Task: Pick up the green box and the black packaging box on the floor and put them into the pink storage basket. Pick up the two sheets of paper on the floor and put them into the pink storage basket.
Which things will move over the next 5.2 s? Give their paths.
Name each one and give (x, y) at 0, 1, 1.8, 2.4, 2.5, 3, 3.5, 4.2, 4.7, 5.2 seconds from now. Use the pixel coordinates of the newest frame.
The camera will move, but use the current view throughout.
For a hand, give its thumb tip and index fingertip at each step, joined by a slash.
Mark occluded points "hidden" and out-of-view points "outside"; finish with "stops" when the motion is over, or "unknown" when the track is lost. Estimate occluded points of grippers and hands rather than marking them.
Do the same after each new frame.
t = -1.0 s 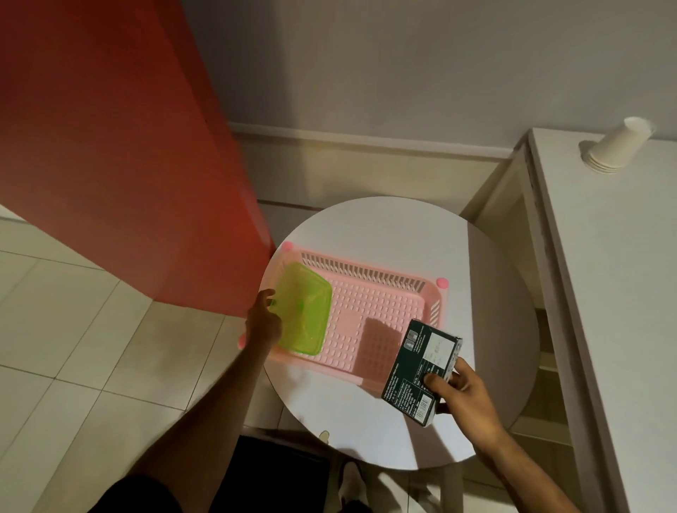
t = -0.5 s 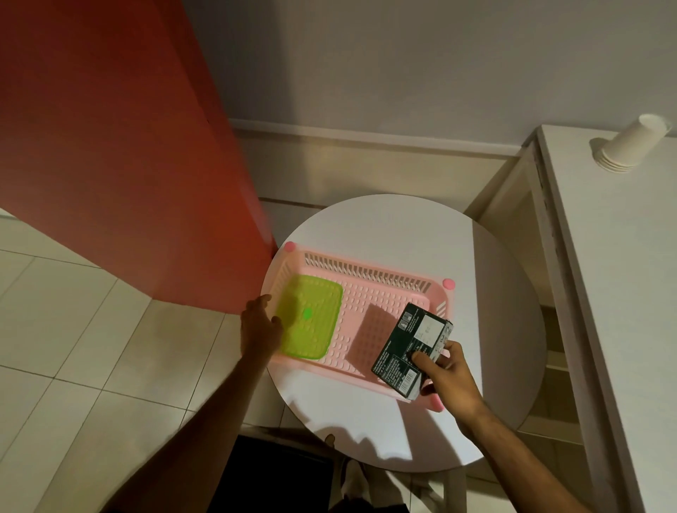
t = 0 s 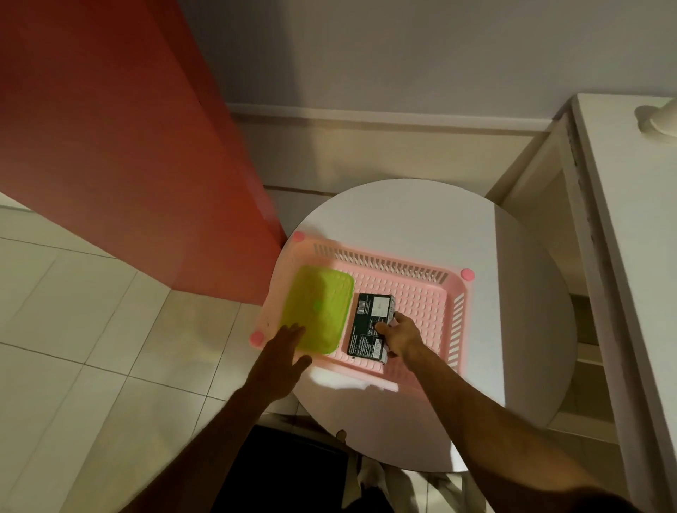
left hand: (308, 355)/(300, 324) outside unknown
right hand: (379, 328)/(380, 322) outside unknown

